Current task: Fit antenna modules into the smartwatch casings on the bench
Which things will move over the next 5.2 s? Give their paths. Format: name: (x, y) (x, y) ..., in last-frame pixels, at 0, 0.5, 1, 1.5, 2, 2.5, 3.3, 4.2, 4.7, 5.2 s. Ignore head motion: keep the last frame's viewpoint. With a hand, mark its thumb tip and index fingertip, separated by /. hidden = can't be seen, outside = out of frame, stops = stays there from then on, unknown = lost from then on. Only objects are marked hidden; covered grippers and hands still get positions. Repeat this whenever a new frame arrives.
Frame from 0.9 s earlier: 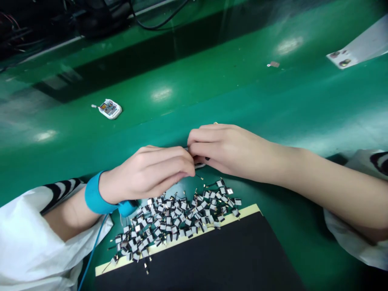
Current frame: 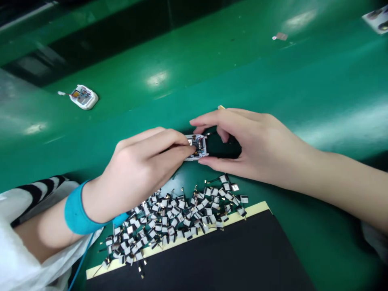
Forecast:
white smartwatch casing: (196, 147) (197, 146) (197, 146) (195, 148) (194, 149) (195, 148) (188, 150) (192, 155) (189, 149) (188, 148)
black pry tool: hidden hidden (230, 126) (222, 143) (212, 152) (213, 153) hidden hidden hidden hidden
left hand: (189, 156)/(194, 153) (192, 158)/(196, 156) (193, 157)/(194, 154) (189, 155)/(192, 159) (189, 155)/(188, 162) (187, 154)/(187, 156) (188, 160)/(196, 98) (192, 171)/(188, 106) (191, 169)/(185, 115) (192, 164)/(179, 131)
right hand: (204, 154)/(193, 130) (205, 157)/(198, 133) (222, 135)/(206, 128) (213, 155)/(217, 142) (202, 159)/(206, 156) (200, 157)/(210, 160) (196, 150)/(198, 147) (203, 140)/(187, 141) (192, 139)/(196, 145) (190, 139)/(191, 140)

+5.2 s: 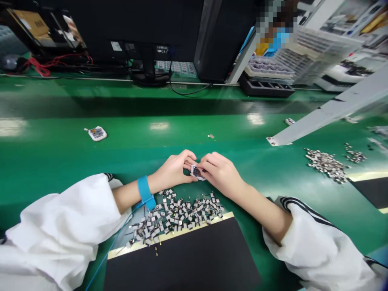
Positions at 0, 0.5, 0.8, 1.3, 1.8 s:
white smartwatch casing: (198, 172) (200, 173) (201, 170) (214, 178) (223, 191)
metal tweezers with yellow end: (217, 162) (217, 162) (229, 169) (258, 170) (257, 175)
left hand: (199, 181)/(196, 162) (199, 182)/(198, 161) (201, 178)/(202, 154) (213, 192)/(216, 161) (217, 205)/(223, 179)
right hand: (200, 168)/(199, 169) (216, 169)/(223, 160) (226, 168)/(231, 177) (237, 193)/(245, 175) (245, 197)/(260, 184)

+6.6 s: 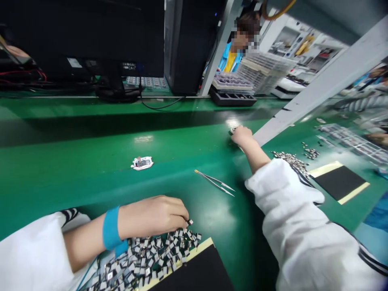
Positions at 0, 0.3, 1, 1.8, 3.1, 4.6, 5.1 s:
white smartwatch casing: (225, 131) (227, 129) (173, 199) (166, 195) (177, 191) hidden hidden
black pry tool: hidden hidden hidden (186, 195) (192, 189) (195, 187) (194, 191)
small antenna module: (190, 222) (185, 195) (169, 193) (172, 208) hidden hidden hidden
left hand: (185, 225)/(188, 230) (181, 196)/(187, 197) (167, 193)/(170, 193) (171, 209)/(172, 213) (175, 200)/(175, 202) unknown

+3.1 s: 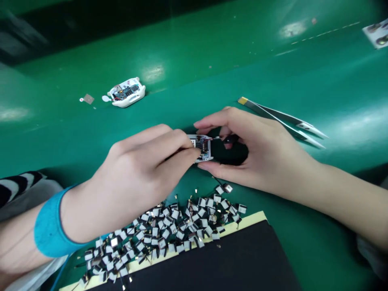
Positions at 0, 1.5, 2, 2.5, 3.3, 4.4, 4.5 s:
black pry tool: (230, 139) (249, 136) (240, 145) (232, 151) (225, 151) (249, 130) (249, 130)
right hand: (206, 161)/(195, 130) (237, 143)/(225, 124) (221, 152)/(230, 140) (220, 154)/(223, 148) (212, 151)/(226, 164) (222, 141)/(272, 140) (218, 144)/(279, 139)

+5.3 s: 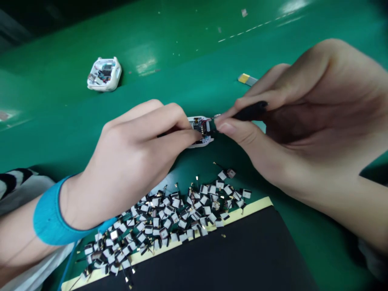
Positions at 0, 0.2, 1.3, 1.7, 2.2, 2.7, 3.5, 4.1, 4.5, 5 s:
white smartwatch casing: (200, 132) (200, 131) (199, 131) (198, 129) (198, 128) (193, 133) (189, 141) (192, 138) (197, 135) (195, 136)
black pry tool: (244, 113) (238, 122) (233, 127) (229, 133) (233, 110) hidden hidden (211, 128) hidden hidden
left hand: (189, 138)/(195, 143) (191, 137)/(191, 143) (191, 135)/(184, 147) (193, 134)/(184, 145) (196, 139)/(196, 138) (173, 142)/(199, 68) (190, 157)/(201, 69) (194, 156)/(191, 90) (197, 160)/(188, 87) (196, 159)/(188, 100)
right hand: (212, 130)/(244, 126) (207, 128)/(222, 136) (209, 126)/(226, 136) (200, 131)/(216, 146) (216, 120)/(245, 129) (209, 136)/(208, 131) (201, 127)/(207, 134) (213, 116)/(197, 121) (194, 117)/(201, 122) (200, 119)/(204, 130)

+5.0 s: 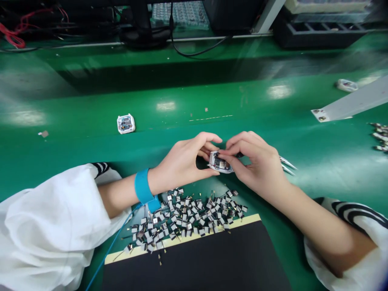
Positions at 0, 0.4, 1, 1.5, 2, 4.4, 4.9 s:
white smartwatch casing: (221, 162) (218, 164) (219, 166) (227, 166) (238, 170) (240, 174) (241, 175)
metal tweezers with yellow end: (286, 164) (286, 164) (299, 143) (312, 123) (315, 180) (302, 201) (299, 200)
left hand: (219, 175)/(222, 144) (218, 175)/(219, 147) (219, 177)/(220, 147) (222, 180)/(228, 144) (235, 189)/(239, 149) (235, 189)/(241, 175) (234, 193)/(239, 175)
right hand: (224, 154)/(226, 159) (220, 159)/(220, 159) (240, 155)/(234, 143) (308, 144)/(292, 145) (263, 194)/(271, 179) (277, 200)/(273, 189) (281, 200)/(273, 193)

